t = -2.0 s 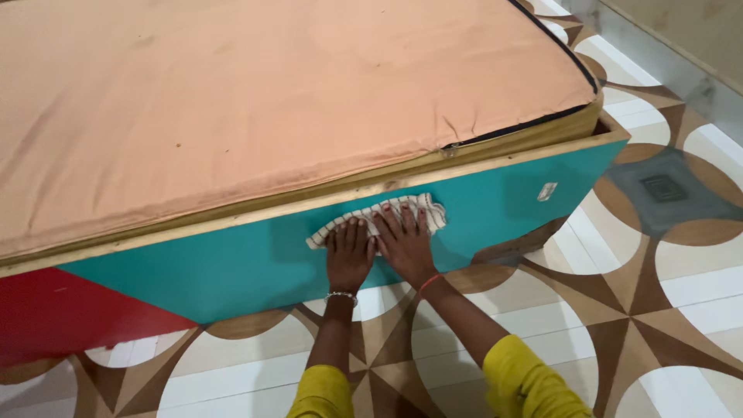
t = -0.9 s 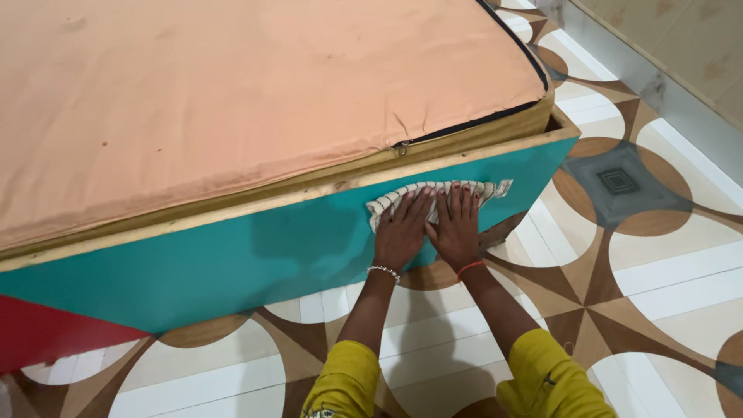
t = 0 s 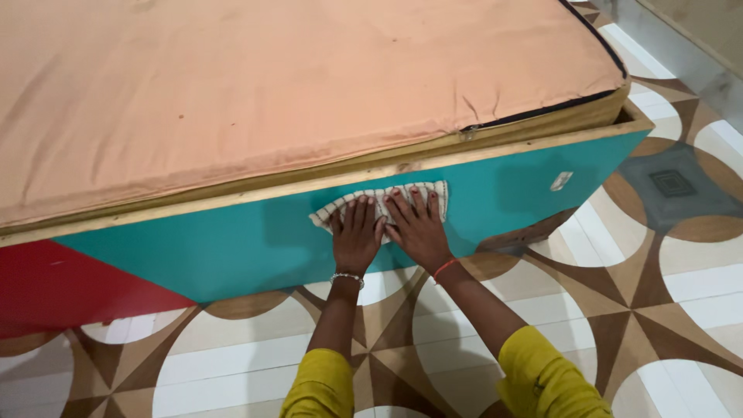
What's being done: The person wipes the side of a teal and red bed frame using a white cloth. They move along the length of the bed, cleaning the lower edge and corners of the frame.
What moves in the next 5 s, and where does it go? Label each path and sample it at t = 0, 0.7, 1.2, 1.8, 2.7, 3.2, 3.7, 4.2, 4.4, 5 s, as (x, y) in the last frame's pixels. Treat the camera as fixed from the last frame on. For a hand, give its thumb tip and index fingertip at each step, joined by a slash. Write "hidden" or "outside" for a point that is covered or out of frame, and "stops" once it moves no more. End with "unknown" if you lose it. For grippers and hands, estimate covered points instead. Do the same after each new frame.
white striped cloth: (381, 206) (449, 188) (463, 200) (375, 209) (474, 185) (440, 204) (363, 206) (436, 187) (451, 188) (404, 210)
left hand: (381, 219)/(370, 201) (446, 202)/(442, 178) (454, 221)/(461, 191) (376, 224)/(365, 202) (472, 202)/(470, 176) (432, 222)/(437, 197) (366, 222)/(356, 201) (436, 204)/(433, 177) (449, 207)/(451, 181) (397, 227)/(399, 205)
right hand: (387, 227)/(387, 198) (451, 210)/(458, 178) (455, 220)/(473, 191) (383, 230)/(382, 203) (479, 203)/(486, 176) (444, 228)/(452, 197) (374, 229)/(368, 204) (442, 208)/(445, 181) (454, 211)/(460, 184) (404, 226)/(411, 201)

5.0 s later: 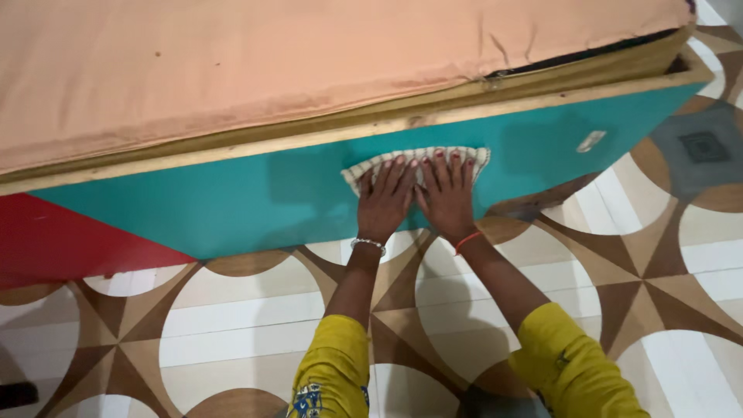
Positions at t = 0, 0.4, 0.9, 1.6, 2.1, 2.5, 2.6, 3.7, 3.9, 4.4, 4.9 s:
white striped cloth: (417, 170) (355, 174) (427, 153) (344, 161) (316, 148) (328, 149) (339, 145) (400, 172) (407, 166) (423, 158) (424, 161)
left hand: (408, 187)/(412, 164) (360, 192)/(347, 172) (424, 171)/(428, 143) (355, 173)/(331, 156) (324, 159)/(291, 142) (339, 162)/(304, 144) (348, 158)/(314, 140) (426, 395)/(431, 405) (440, 401)/(443, 404) (503, 397)/(503, 393) (537, 380)/(546, 376)
right hand: (416, 187)/(425, 160) (366, 197)/(358, 171) (428, 174)/(436, 146) (353, 179)/(336, 159) (327, 168)/(307, 143) (344, 169)/(324, 146) (355, 166)/(337, 142) (404, 180)/(408, 155) (410, 176)/(415, 151) (429, 169)/(432, 145) (428, 171)/(433, 143)

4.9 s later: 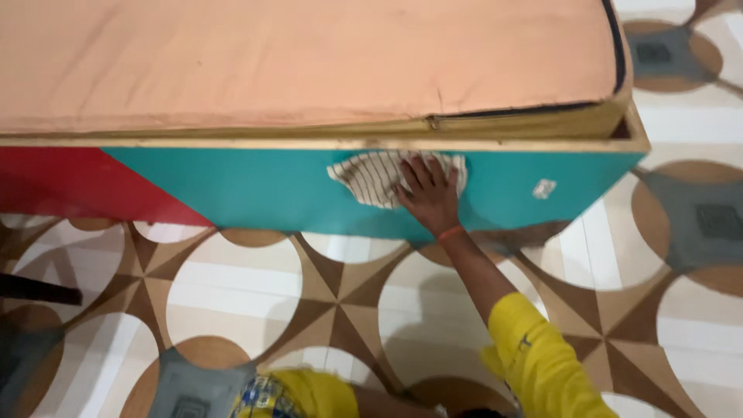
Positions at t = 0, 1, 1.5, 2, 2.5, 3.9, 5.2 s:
white striped cloth: (396, 178) (386, 175) (370, 170) (506, 180) (485, 176) (557, 180) (564, 175)
left hand: (431, 401)/(448, 404) (374, 190)/(373, 167) (377, 181)/(354, 159) (490, 199)/(498, 173) (475, 193)/(484, 168) (548, 205)/(559, 185) (566, 204)/(561, 181)
right hand: (400, 188)/(405, 163) (384, 194)/(394, 169) (380, 191)/(376, 167) (502, 199)/(521, 177) (483, 193)/(498, 169) (556, 208)/(571, 189) (598, 187)/(589, 167)

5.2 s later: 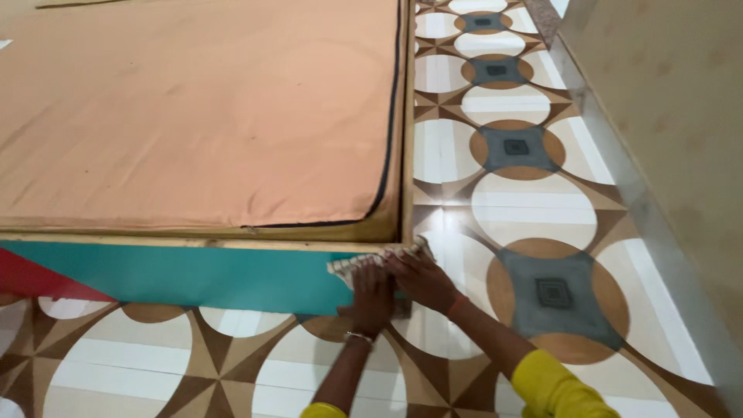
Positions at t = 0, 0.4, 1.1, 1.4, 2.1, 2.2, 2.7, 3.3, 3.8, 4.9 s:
white striped cloth: (378, 262) (380, 269) (380, 294) (380, 294) (390, 266) (391, 266) (379, 288) (368, 297) (369, 219) (360, 222)
left hand: (390, 286)/(382, 267) (395, 289)/(386, 272) (394, 315)/(391, 307) (406, 313)/(395, 295) (413, 282)/(403, 257) (415, 283)/(402, 259) (387, 296)/(373, 283) (362, 313)/(344, 307) (385, 220)/(368, 212) (372, 226)/(362, 212)
right hand: (399, 275)/(388, 259) (397, 280)/(387, 270) (402, 299)/(396, 297) (395, 291)/(390, 284) (402, 271)/(394, 258) (404, 273)/(394, 256) (397, 278)/(396, 274) (394, 273)/(387, 276) (384, 218)/(377, 221) (375, 218)/(366, 216)

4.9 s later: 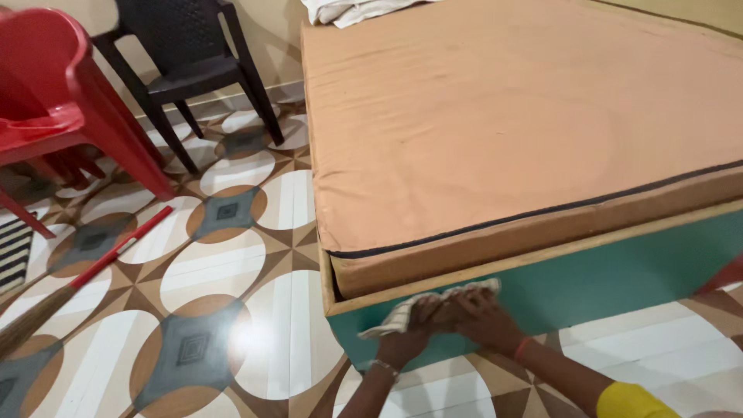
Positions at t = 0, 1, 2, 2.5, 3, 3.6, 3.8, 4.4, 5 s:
white striped cloth: (431, 305) (396, 298) (544, 267) (490, 274) (391, 289) (407, 275) (438, 272) (534, 254) (516, 259)
left hand: (424, 319)/(431, 299) (405, 311)/(404, 293) (555, 291)/(572, 261) (492, 296)/(505, 270) (393, 309)/(393, 287) (409, 298)/(408, 276) (438, 295)/(442, 271) (531, 276)/(545, 252) (514, 281)/(528, 255)
right hand: (459, 326)/(454, 312) (420, 323)/(407, 313) (555, 287)/(566, 262) (498, 296)/(502, 269) (395, 313)/(390, 285) (419, 299)/(411, 274) (451, 294)/(445, 270) (541, 278)/(546, 249) (517, 284)/(523, 256)

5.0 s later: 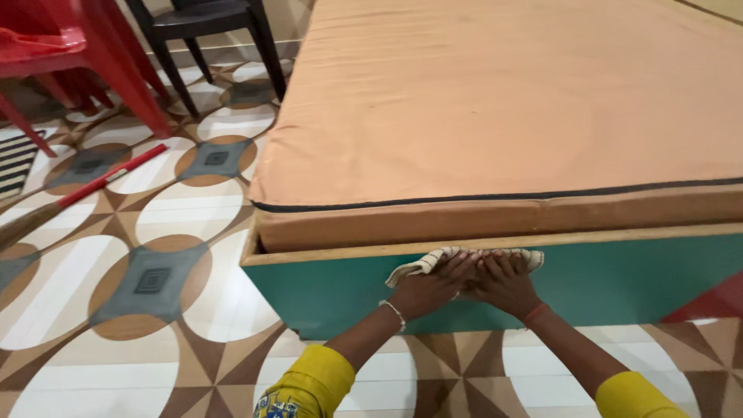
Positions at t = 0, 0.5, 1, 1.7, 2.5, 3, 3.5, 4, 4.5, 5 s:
white striped cloth: (466, 261) (389, 278) (327, 298) (386, 290) (494, 267) (462, 265) (345, 273) (315, 274) (368, 295) (427, 309)
left hand: (457, 283)/(474, 259) (378, 299)/(389, 276) (320, 325)/(325, 304) (375, 315)/(383, 289) (482, 289)/(499, 266) (444, 287)/(462, 263) (336, 299)/(341, 269) (311, 296)/(312, 271) (350, 313)/(362, 291) (401, 321)/(425, 309)
right hand: (466, 287)/(476, 259) (397, 299)/(393, 273) (337, 321)/(322, 302) (399, 312)/(388, 295) (498, 292)/(502, 265) (468, 289)/(469, 262) (351, 300)/(338, 287) (322, 296)/(310, 277) (380, 314)/(368, 294) (445, 330)/(431, 310)

